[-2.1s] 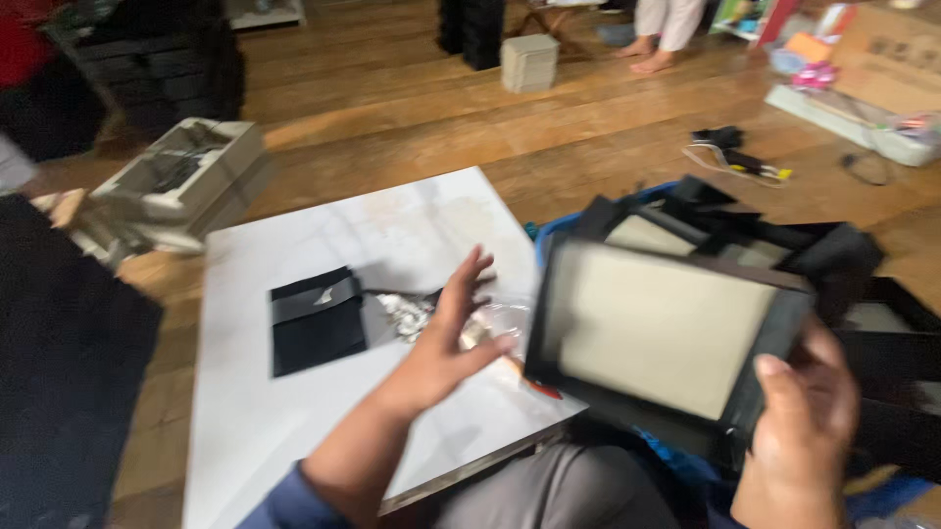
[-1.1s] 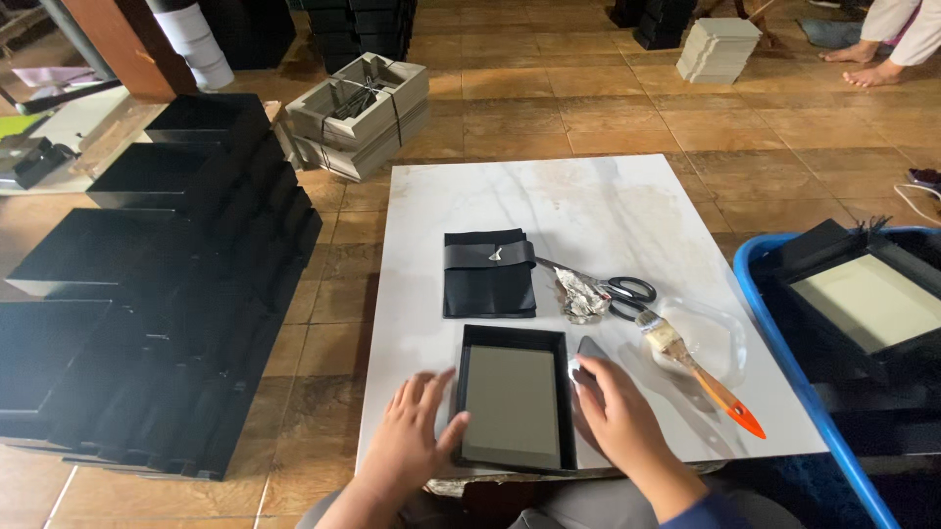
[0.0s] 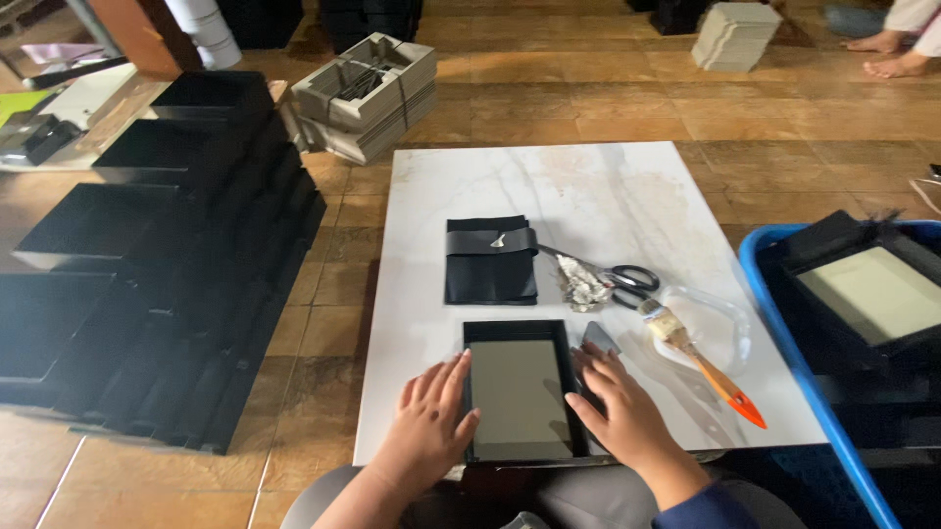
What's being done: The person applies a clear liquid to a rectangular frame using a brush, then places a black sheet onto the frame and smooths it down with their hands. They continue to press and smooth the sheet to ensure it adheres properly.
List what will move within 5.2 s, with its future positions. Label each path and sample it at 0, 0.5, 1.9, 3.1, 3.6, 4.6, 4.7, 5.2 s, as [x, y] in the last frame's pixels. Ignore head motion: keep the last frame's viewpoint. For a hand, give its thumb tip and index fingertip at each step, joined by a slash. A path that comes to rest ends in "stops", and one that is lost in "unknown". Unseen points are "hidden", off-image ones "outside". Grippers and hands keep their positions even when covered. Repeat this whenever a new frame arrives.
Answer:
wooden paintbrush with orange handle tip: [703, 363] [703, 363] [746, 314] [530, 385] [568, 373] [544, 371] [560, 374] [587, 385]
right hand: [571, 396]/[570, 355] [607, 387]/[606, 361] [780, 290]/[782, 296] [514, 373]/[513, 389] [556, 361]/[547, 374] [529, 356]/[531, 377] [548, 359]/[541, 374] [577, 368]/[568, 387]

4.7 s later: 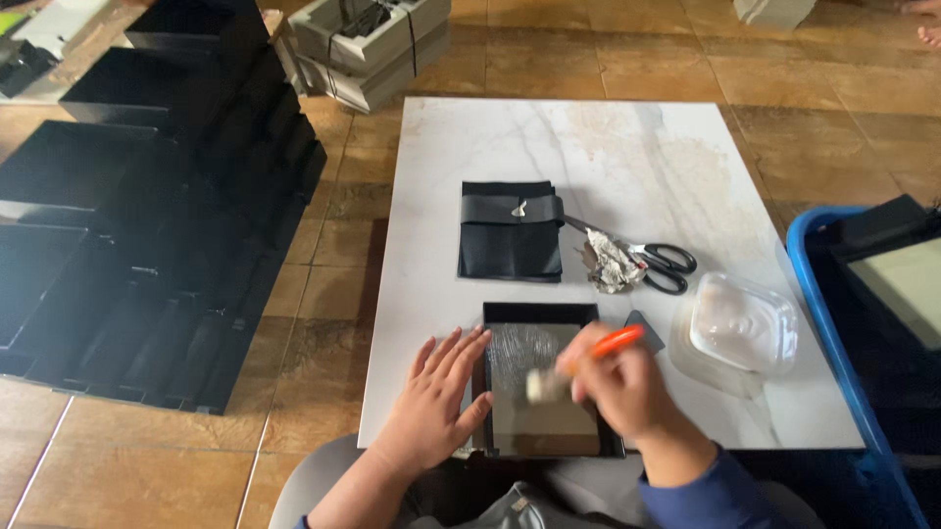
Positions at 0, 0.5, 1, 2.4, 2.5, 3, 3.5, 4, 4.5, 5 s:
wooden paintbrush with orange handle tip: [582, 363] [612, 376] [549, 379] [602, 394] [601, 372] [542, 357] [569, 371] [545, 372] [539, 382] [577, 292]
right hand: [577, 353]/[568, 369] [609, 364]/[595, 382] [547, 379]/[545, 387] [593, 388]/[598, 396] [599, 365]/[577, 365] [530, 364]/[527, 349] [565, 382]/[547, 353] [536, 385]/[524, 362] [528, 387]/[532, 370] [562, 283]/[579, 330]

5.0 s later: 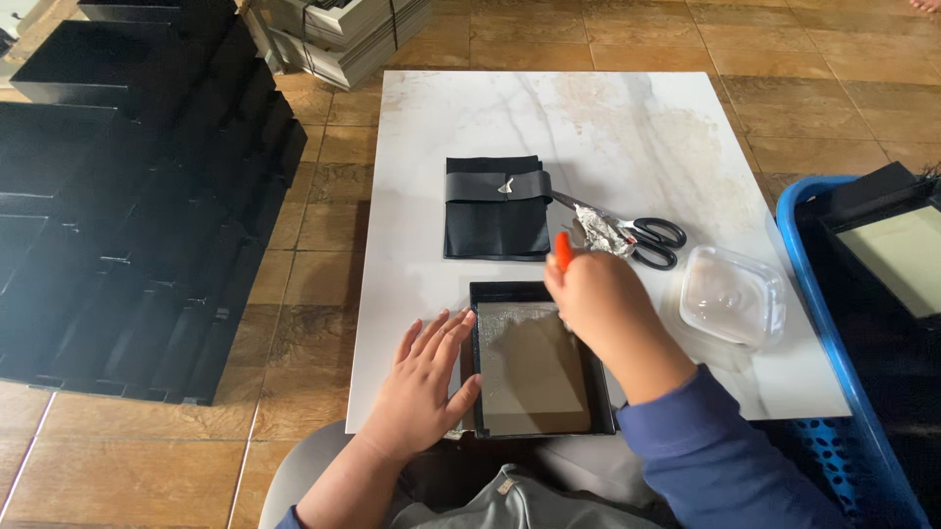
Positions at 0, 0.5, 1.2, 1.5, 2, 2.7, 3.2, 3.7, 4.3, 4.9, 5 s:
shallow black box tray with gray board base: [534, 360] [534, 360] [534, 360] [535, 363] [531, 343] [531, 326] stops
wooden paintbrush with orange handle tip: [565, 267] [679, 338] [638, 343] [644, 346] [616, 312] [613, 306] [639, 308] [538, 299] [554, 383] [526, 316] [524, 320]
left hand: [480, 378]/[471, 320] [480, 378]/[471, 320] [480, 377]/[471, 318] [483, 382]/[472, 321] [475, 354]/[469, 298] [479, 339]/[470, 287] stops
right hand: [549, 258]/[567, 307] [679, 311]/[651, 334] [676, 340]/[639, 340] [685, 332]/[648, 339] [648, 299]/[616, 305] [650, 295]/[621, 302] [670, 304]/[633, 298] [527, 305]/[514, 291] [542, 387]/[528, 390] [522, 327]/[506, 309] [518, 338]/[504, 316]

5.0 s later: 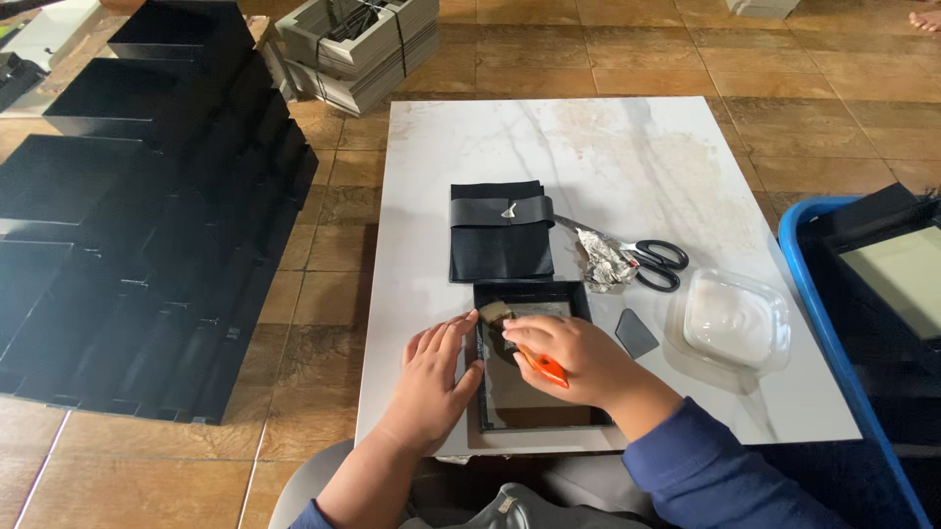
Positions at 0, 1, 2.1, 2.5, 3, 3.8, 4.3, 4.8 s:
shallow black box tray with gray board base: [535, 356] [535, 356] [535, 356] [535, 356] [535, 356] [535, 356] [508, 367] [540, 411]
wooden paintbrush with orange handle tip: [525, 344] [619, 332] [577, 354] [573, 314] [617, 343] [675, 355] [690, 368] [619, 350]
left hand: [478, 365]/[477, 316] [478, 367]/[475, 321] [480, 368]/[475, 319] [479, 368]/[474, 320] [476, 367]/[473, 319] [487, 304]/[511, 261] [483, 432]/[455, 408] [483, 374]/[472, 361]
right hand: [519, 361]/[506, 340] [598, 336]/[592, 327] [563, 357]/[560, 361] [558, 293]/[577, 310] [600, 334]/[592, 340] [686, 338]/[651, 353] [707, 355]/[668, 360] [622, 344]/[607, 347]

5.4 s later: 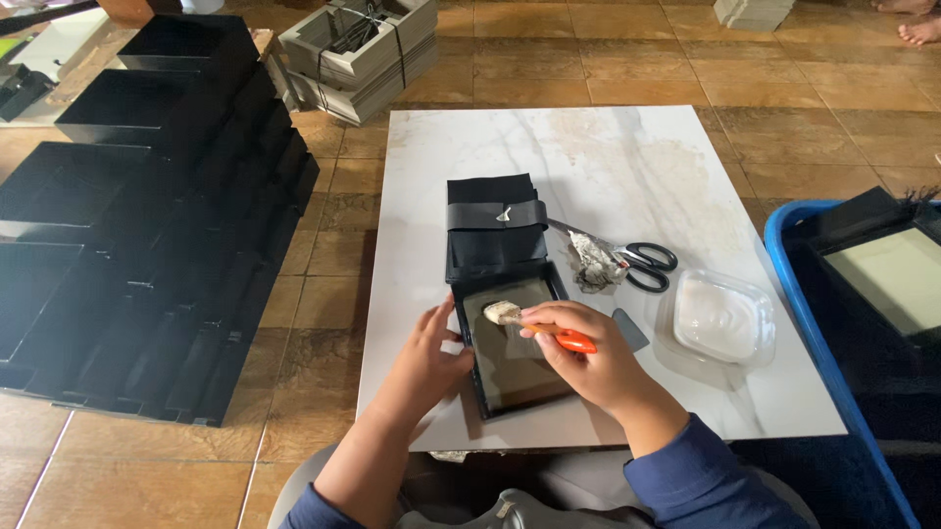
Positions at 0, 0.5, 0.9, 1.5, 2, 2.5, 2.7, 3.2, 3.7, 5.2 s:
shallow black box tray with gray board base: [519, 339] [524, 354] stops
wooden paintbrush with orange handle tip: [541, 328] [521, 333] [510, 336] [506, 351] [512, 352] [554, 283] [569, 336] [557, 372] [528, 350] [552, 376]
right hand: [535, 337]/[525, 327] [517, 347]/[505, 336] [507, 352]/[496, 346] [500, 357]/[493, 352] [507, 357]/[505, 352] [536, 261]/[557, 290] [555, 311]/[568, 355] [546, 371]/[541, 380] [513, 354]/[513, 357] [537, 390]/[531, 391]

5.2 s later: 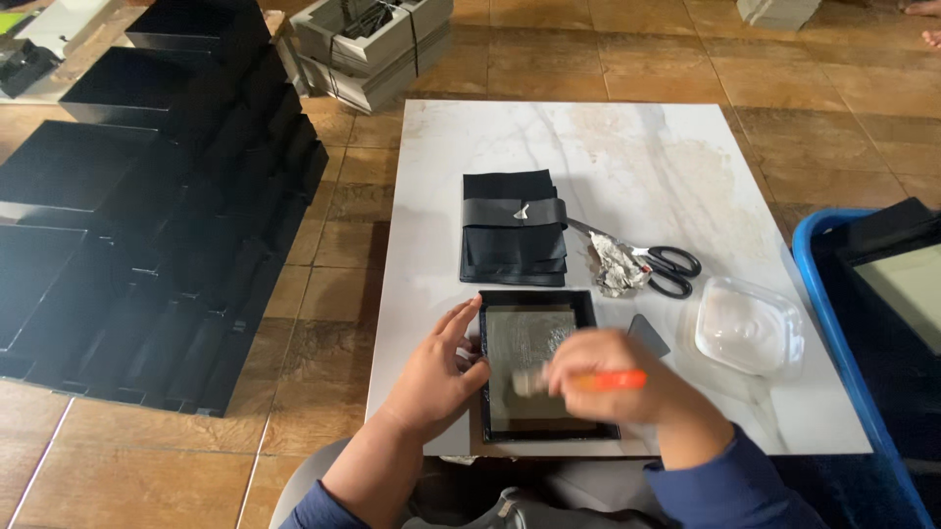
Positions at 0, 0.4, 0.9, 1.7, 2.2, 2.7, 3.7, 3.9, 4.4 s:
wooden paintbrush with orange handle tip: [578, 382] [550, 350] [583, 310] [578, 383] [572, 357] [543, 382] [588, 329] [594, 408] [548, 361]
right hand: [562, 396]/[555, 397] [540, 360]/[528, 354] [568, 299]/[589, 322] [563, 387]/[564, 390] [545, 358]/[543, 363] [529, 381]/[513, 382] [565, 321]/[568, 328] [564, 417]/[570, 418] [527, 358]/[524, 358]

